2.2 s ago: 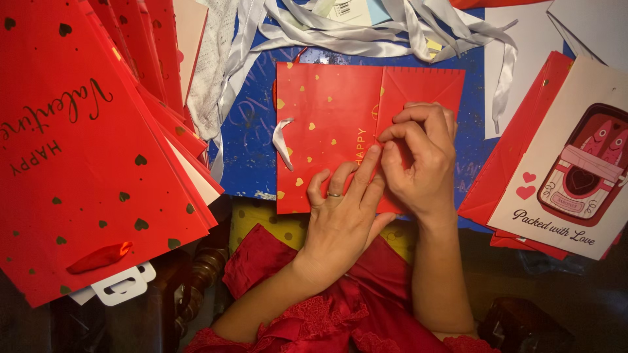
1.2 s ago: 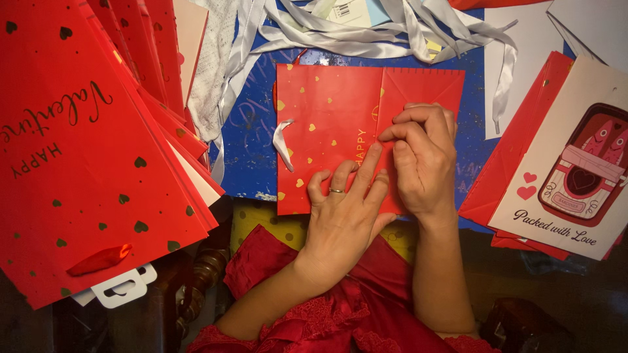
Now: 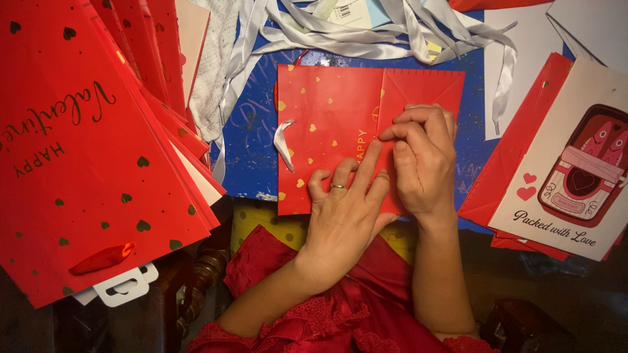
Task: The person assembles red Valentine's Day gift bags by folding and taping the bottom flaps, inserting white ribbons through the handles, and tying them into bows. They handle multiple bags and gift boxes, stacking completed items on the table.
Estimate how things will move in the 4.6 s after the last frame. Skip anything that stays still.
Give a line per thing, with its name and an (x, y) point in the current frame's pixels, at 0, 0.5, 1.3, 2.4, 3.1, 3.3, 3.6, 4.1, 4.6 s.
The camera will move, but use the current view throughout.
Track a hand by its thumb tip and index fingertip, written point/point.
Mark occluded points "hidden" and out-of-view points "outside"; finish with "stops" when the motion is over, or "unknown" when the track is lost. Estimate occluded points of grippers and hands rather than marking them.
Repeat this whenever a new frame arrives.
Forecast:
red Valentine's gift bag with gold hearts: (366, 139) (380, 152) (364, 163) (373, 289) (392, 229) (393, 232) (390, 232) outside outside
left hand: (391, 217)/(380, 177) (402, 224)/(392, 183) (383, 230)/(378, 190) (301, 255)/(312, 217) (314, 161)/(311, 153) (305, 164)/(305, 152) (325, 204)/(314, 181) (292, 191)/(264, 162) (306, 239)/(317, 237)
right hand: (397, 145)/(386, 137) (408, 154)/(400, 144) (394, 189)/(384, 170) (330, 239)/(336, 206) (345, 232)/(354, 231) (348, 235)/(357, 238) (342, 237)/(354, 242) (363, 294)/(369, 301) (377, 317)/(383, 320)

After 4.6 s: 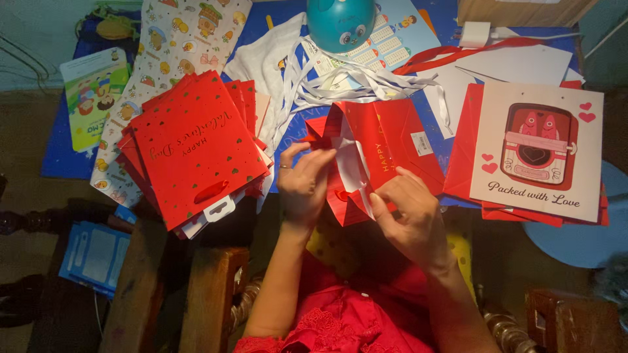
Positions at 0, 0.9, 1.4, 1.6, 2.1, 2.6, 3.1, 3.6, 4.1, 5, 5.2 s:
red Valentine's gift bag with gold hearts: (378, 157) (356, 177) (332, 160) (270, 110) (149, 130) (182, 133) (188, 160) stops
left hand: (326, 164)/(331, 153) (300, 193)/(292, 148) (335, 193)/(343, 178) (295, 190)/(296, 162) (185, 178)/(177, 148) (248, 173)/(224, 154) (288, 170)/(269, 146) (378, 184)/(377, 163) (455, 196)/(470, 181) (473, 189)/(490, 165) (456, 187)/(486, 162)
right hand: (373, 196)/(378, 199) (394, 206)/(400, 209) (339, 251)/(348, 187) (345, 253)/(344, 184) (239, 123)/(237, 54) (248, 148)/(234, 130) (284, 147)/(272, 124) (386, 156)/(387, 135) (494, 181)/(510, 163) (554, 201)/(594, 189) (570, 197)/(598, 186)

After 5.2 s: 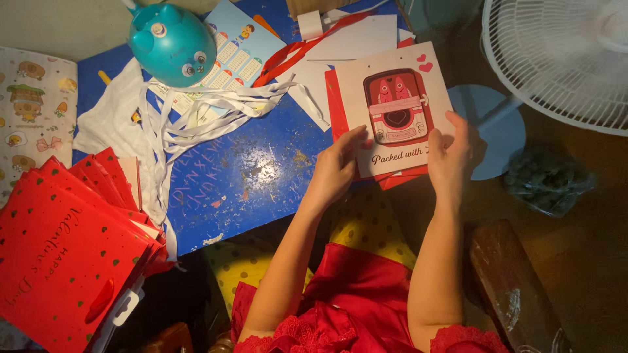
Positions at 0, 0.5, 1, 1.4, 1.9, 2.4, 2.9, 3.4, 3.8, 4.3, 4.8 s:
cream 'Packed with Love' gift bag: (394, 111) (388, 111) (385, 108) (280, 126) (226, 184) (249, 186) (248, 194) (234, 180) (187, 193) (178, 197) (175, 188)
left hand: (347, 160)/(360, 128) (346, 148)/(352, 126) (337, 144)/(339, 123) (148, 155)/(147, 108) (240, 215)/(203, 173) (283, 261)/(245, 191) (248, 227)/(251, 200) (237, 186)/(241, 166) (189, 218)/(183, 195) (170, 204)/(162, 210) (183, 203)/(170, 208)
right hand: (434, 130)/(449, 113) (440, 132)/(459, 109) (438, 126)/(445, 126) (365, 116)/(363, 105) (292, 143)/(279, 136) (299, 142)/(298, 147) (304, 144)/(301, 148) (280, 202)/(268, 196) (227, 193)/(217, 183) (343, 54)/(334, 60) (300, 102)/(330, 65)

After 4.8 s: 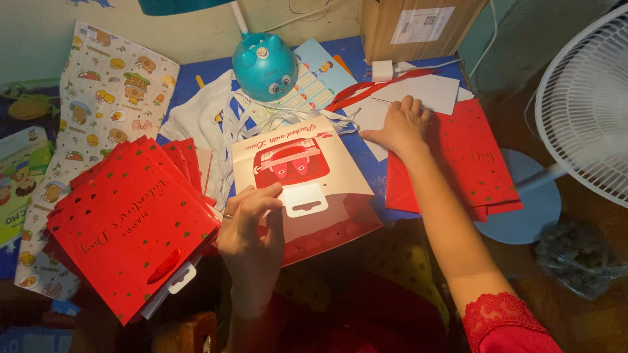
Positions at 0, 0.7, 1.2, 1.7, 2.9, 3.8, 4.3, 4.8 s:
cream 'Packed with Love' gift bag: (301, 181) (300, 179) (297, 184) (288, 185) (281, 194) (270, 198) (275, 194) (273, 193)
white rectangular cardboard insert: (373, 123) (366, 135) (358, 137) (352, 141) (354, 154) (353, 154) (348, 160) (343, 159)
left hand: (278, 199)/(272, 200) (286, 209)/(285, 206) (280, 216)/(280, 215) (297, 245)/(295, 238) (343, 154)/(334, 147) (315, 256)/(302, 211) (281, 262)/(262, 223) (282, 258)/(271, 228)
right hand: (362, 136)/(395, 109) (352, 140)/(384, 107) (337, 144)/(380, 120) (342, 162)/(387, 132) (382, 150)/(376, 152) (373, 149)/(376, 136) (352, 150)/(373, 132) (346, 167)/(364, 148)

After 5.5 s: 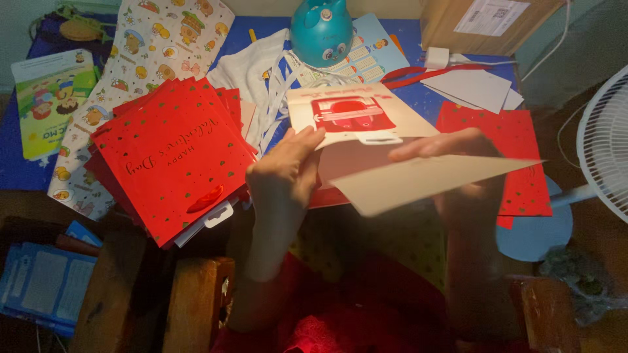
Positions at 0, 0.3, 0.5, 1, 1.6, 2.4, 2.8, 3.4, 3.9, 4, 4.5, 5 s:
cream 'Packed with Love' gift bag: (358, 132) (381, 135) (388, 138) (373, 135) (369, 137) (356, 179) (355, 173) (359, 183) (351, 176) (348, 175) (343, 177) (341, 173)
white rectangular cardboard insert: (432, 181) (381, 154) (374, 168) hidden hidden hidden hidden hidden hidden hidden hidden hidden
left hand: (317, 149)/(319, 126) (319, 121)/(330, 100) (349, 140)/(360, 127) (330, 142)/(340, 122) (325, 149)/(323, 130) (315, 165)/(297, 141) (320, 156)/(290, 125) (318, 161)/(318, 146) (301, 169)/(316, 151) (328, 175)/(335, 155) (351, 189)/(339, 162) (356, 196)/(340, 167)
right hand: (429, 149)/(433, 142) (431, 142)/(424, 138) (387, 152)/(389, 145) (366, 147)/(361, 134) (401, 194)/(382, 179) (401, 154)/(411, 128) (396, 145)/(408, 116) (397, 161)/(397, 136) (396, 159)/(382, 141) (390, 162)/(379, 139) (447, 169)/(444, 164) (433, 227)/(422, 226)

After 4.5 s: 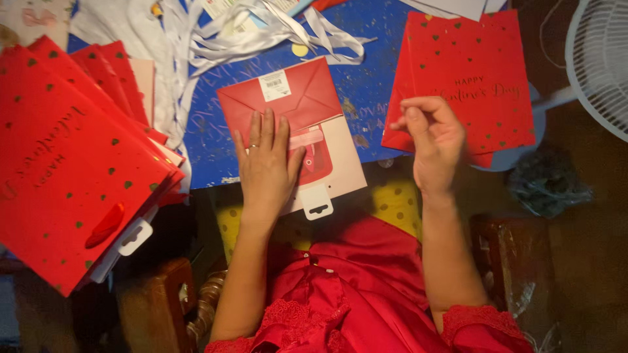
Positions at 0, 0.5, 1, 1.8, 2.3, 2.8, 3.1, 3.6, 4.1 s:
cream 'Packed with Love' gift bag: (291, 137) (288, 134) (287, 134) (282, 123) (282, 117) stops
small piece of clear tape: hidden (388, 166) (388, 164) (295, 122) (285, 123) (286, 123) (289, 121) stops
left hand: (303, 150)/(282, 119) (311, 158)/(285, 126) (321, 165)/(289, 131) (301, 148)/(273, 125) (289, 140)/(272, 122) (290, 139)/(273, 124) (290, 140)/(283, 117) stops
right hand: (411, 113)/(407, 107) (402, 175)/(390, 174) (395, 168)/(395, 168) (311, 111)/(302, 116) (296, 113)/(294, 119) (300, 116)/(297, 117) stops

